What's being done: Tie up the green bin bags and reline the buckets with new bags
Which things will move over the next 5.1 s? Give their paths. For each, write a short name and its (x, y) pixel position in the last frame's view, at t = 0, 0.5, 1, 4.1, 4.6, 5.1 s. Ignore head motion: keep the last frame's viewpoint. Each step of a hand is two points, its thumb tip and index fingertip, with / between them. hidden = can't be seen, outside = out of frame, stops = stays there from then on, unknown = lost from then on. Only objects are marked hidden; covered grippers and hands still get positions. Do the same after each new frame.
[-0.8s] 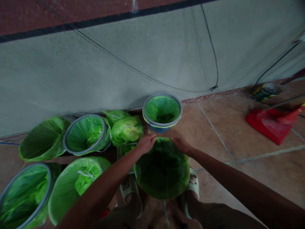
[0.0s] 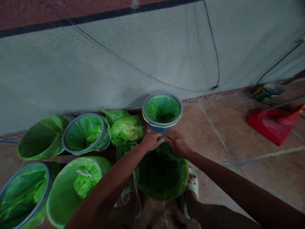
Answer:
green bin bag lining a bucket: (163, 170) (162, 169) (166, 162) (166, 163) (166, 164) (165, 166)
left hand: (164, 140)/(162, 137) (159, 140)/(159, 140) (146, 153)/(142, 151) (140, 163)/(141, 165) (139, 156)/(139, 154) (146, 174)/(144, 177)
right hand: (168, 139)/(164, 137) (166, 142)/(163, 141) (175, 134)/(173, 130) (189, 157)/(189, 157) (190, 162)/(193, 167) (183, 146)/(184, 152)

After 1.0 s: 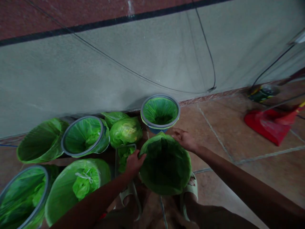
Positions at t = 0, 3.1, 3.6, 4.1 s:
left hand: (144, 155)/(140, 153) (139, 165)/(140, 167) (137, 158)/(138, 156) (144, 176)/(142, 179)
right hand: (173, 135)/(171, 132) (188, 159)/(187, 158) (188, 164)/(191, 168) (182, 148)/(182, 154)

